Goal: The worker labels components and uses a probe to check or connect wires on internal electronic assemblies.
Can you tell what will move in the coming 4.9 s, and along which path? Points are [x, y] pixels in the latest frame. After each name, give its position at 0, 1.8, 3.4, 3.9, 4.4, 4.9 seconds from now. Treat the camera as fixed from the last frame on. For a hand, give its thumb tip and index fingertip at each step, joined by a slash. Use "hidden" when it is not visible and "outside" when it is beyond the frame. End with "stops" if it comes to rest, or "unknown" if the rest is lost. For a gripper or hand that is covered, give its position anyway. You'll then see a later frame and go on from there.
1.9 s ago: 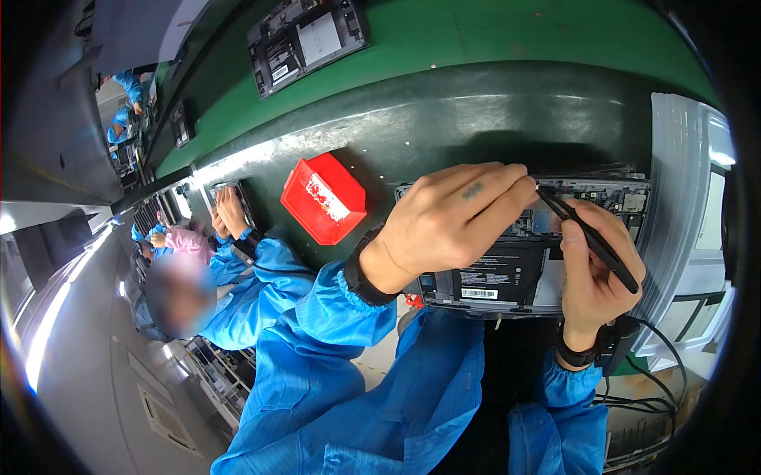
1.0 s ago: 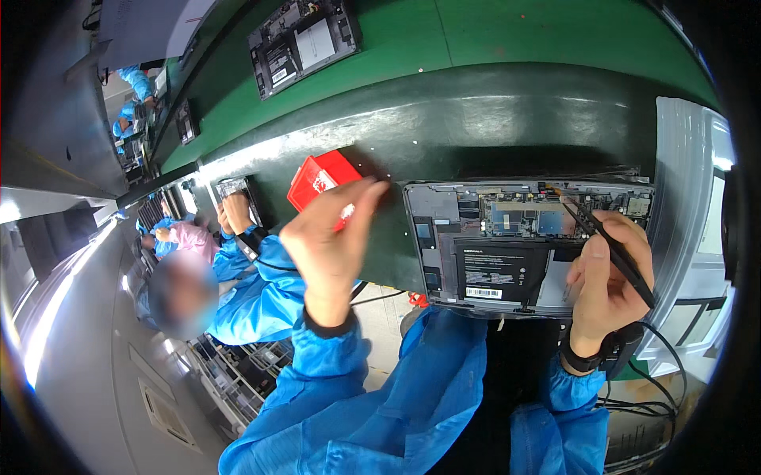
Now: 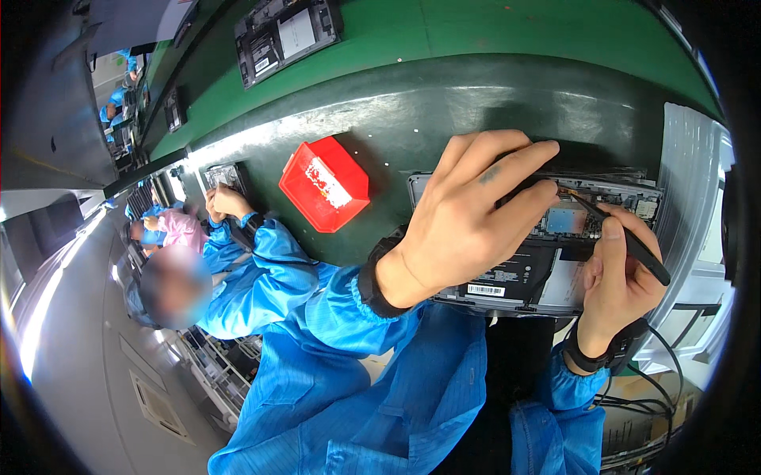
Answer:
black tweezers: [622, 235] [628, 223] [616, 229] [601, 224] [614, 229] [653, 320]
open laptop chassis with battery: [535, 245] [535, 245] [535, 245] [535, 245] [535, 245] [496, 237]
left hand: [535, 208]/[545, 186] [527, 201]/[539, 179] [523, 220]/[548, 179] [512, 214]/[539, 179] [467, 206]/[471, 166] [348, 225]/[362, 208]
right hand: [608, 222]/[613, 209] [612, 207]/[615, 190] [601, 215]/[611, 197] [578, 207]/[591, 187] [597, 221]/[608, 204] [654, 330]/[653, 300]

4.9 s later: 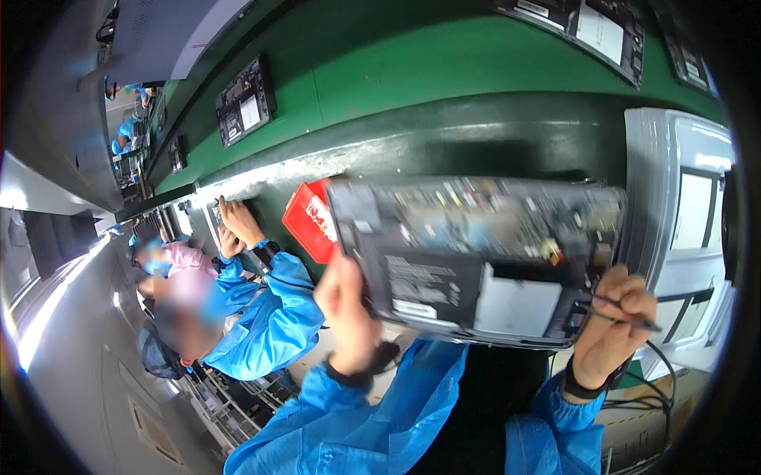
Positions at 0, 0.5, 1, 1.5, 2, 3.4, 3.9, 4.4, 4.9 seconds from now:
black tweezers: [624, 315] [631, 257] [598, 255] [624, 372] [577, 294] [563, 263] [563, 265] [576, 264] [575, 257]
open laptop chassis with battery: [473, 259] [327, 49] stops
open laptop chassis with battery: [575, 24] [575, 24] [546, 7] [497, 80] [509, 274] stops
left hand: [350, 256]/[361, 241] [265, 70]/[268, 68] [482, 1]/outside [394, 162]/[394, 146] [407, 280]/[390, 264] [498, 237]/[502, 223] [493, 239]/[501, 224] [394, 204]/[386, 196] [498, 239]/[502, 222]
right hand: [626, 323]/[623, 298] [625, 258]/[626, 235] [585, 249]/[594, 237] [606, 360]/[619, 351] [555, 285]/[568, 270] [540, 252]/[551, 236] [542, 254]/[552, 240] [557, 259]/[568, 243] [557, 249]/[564, 234]

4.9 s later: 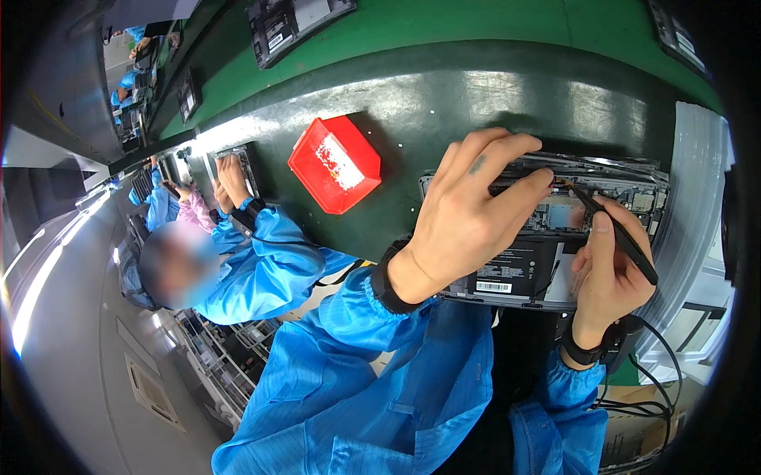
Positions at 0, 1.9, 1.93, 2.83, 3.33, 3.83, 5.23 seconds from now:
black tweezers: [616, 233] [604, 230] [603, 229] [641, 277] [625, 333] [576, 308] [667, 366]
open laptop chassis with battery: [541, 241] [541, 241] [541, 241] [543, 240] [468, 277] [231, 230] outside
left hand: [533, 197]/[542, 176] [512, 211]/[541, 184] [511, 211]/[540, 183] [448, 239]/[444, 205] [355, 285]/[332, 254] [219, 303]/[197, 303] [487, 64]/[475, 52]
right hand: [598, 220]/[606, 204] [581, 211]/[593, 193] [579, 211]/[590, 193] [636, 274]/[642, 263] [603, 337]/[613, 318] [545, 336]/[552, 295] [653, 388]/[657, 356]

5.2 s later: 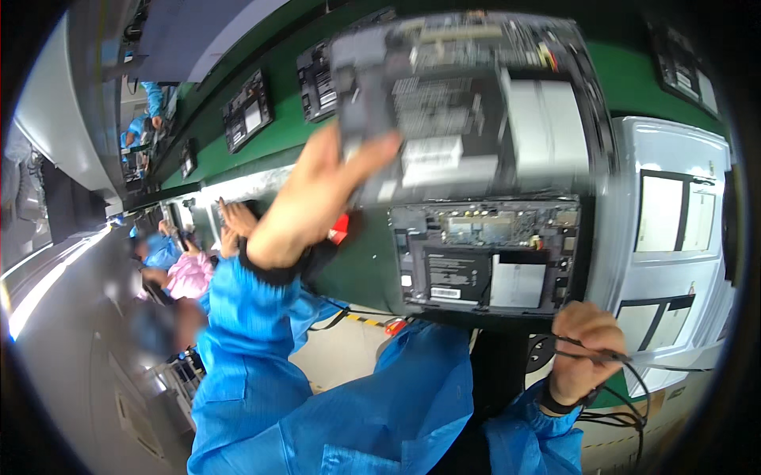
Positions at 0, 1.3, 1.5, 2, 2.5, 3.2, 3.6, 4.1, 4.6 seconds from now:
black tweezers: [591, 351] [524, 240] [517, 241] [515, 239] [516, 242] [526, 239] stops
open laptop chassis with battery: [466, 109] [464, 256] stops
left hand: [391, 153]/[393, 141] [458, 213]/[462, 198] [454, 214]/[455, 200] [452, 215]/[452, 203] [450, 218]/[450, 204] [445, 219]/[447, 200] [451, 217]/[453, 201] [454, 218]/[452, 203] [452, 210]/[449, 197]
right hand: [576, 371]/[580, 345] [503, 232]/[512, 215] [495, 234]/[505, 218] [491, 232]/[501, 214] [490, 238]/[501, 219] [508, 235]/[517, 217] [508, 232]/[516, 216] [513, 229]/[519, 215] [509, 223]/[513, 211]

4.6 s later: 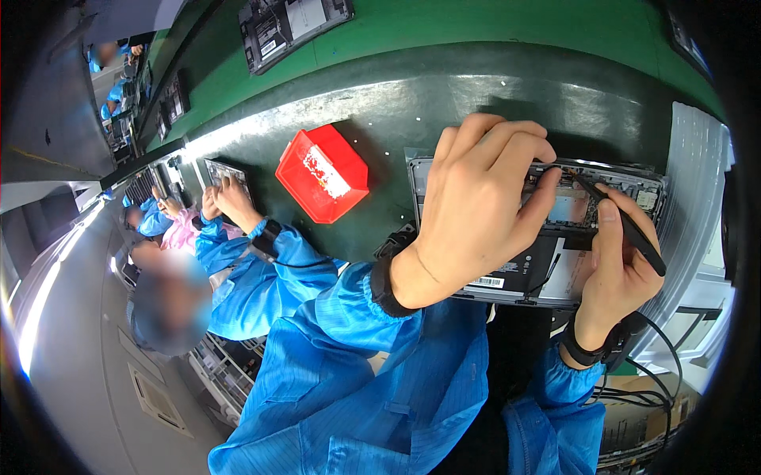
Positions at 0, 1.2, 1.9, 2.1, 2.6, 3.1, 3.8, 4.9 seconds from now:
black tweezers: [624, 223] [603, 230] [663, 282] [656, 312] [650, 282] [628, 239] [621, 241] [626, 255]
open laptop chassis with battery: [536, 233] [536, 233] [544, 237] [531, 250] outside [384, 8] stops
left hand: [541, 176]/[545, 160] [516, 197]/[546, 172] [430, 228]/[427, 208] [394, 234]/[400, 214] outside [576, 198]/[585, 173] [560, 188]/[570, 175] [537, 203]/[548, 190]
right hand: [603, 204]/[608, 189] [579, 209]/[591, 190] [653, 274]/[661, 258] [644, 304]/[648, 288] [632, 272]/[646, 256] [610, 228]/[623, 212] [601, 226]/[616, 211] [602, 244]/[619, 230]

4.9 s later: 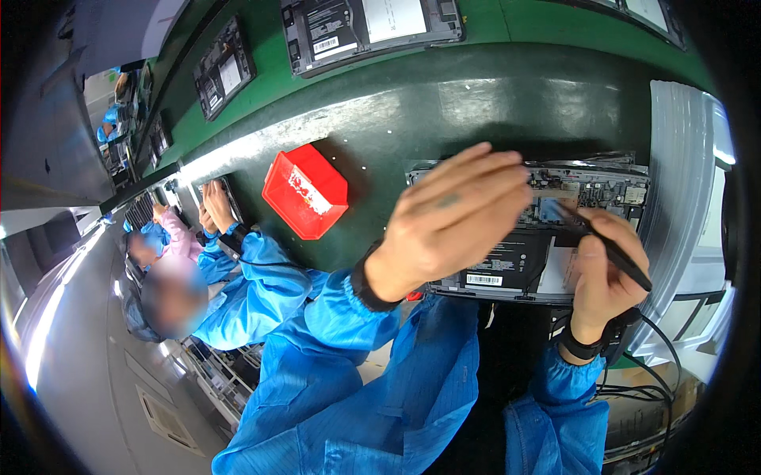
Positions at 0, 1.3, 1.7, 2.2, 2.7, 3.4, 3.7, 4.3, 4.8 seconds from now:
black tweezers: [606, 246] [615, 221] [614, 218] [614, 220] [612, 220] [600, 224] [611, 227] [620, 270] [628, 306]
open laptop chassis with battery: [527, 234] [527, 234] [527, 234] [527, 234] [527, 234] [527, 234] [527, 234] [525, 231] [469, 219]
left hand: [502, 200]/[511, 186] [530, 187]/[533, 168] [531, 176]/[529, 160] [533, 173]/[531, 158] [525, 192]/[540, 167] [507, 216]/[534, 179] [506, 214]/[535, 179] [422, 239]/[417, 218] [332, 213]/[331, 198]
right hand: [579, 236]/[596, 219] [595, 206]/[599, 194] [592, 201]/[597, 188] [595, 203]/[600, 188] [592, 200]/[599, 184] [573, 204]/[583, 188] [585, 204]/[594, 192] [609, 258]/[623, 242] [615, 311]/[618, 280]

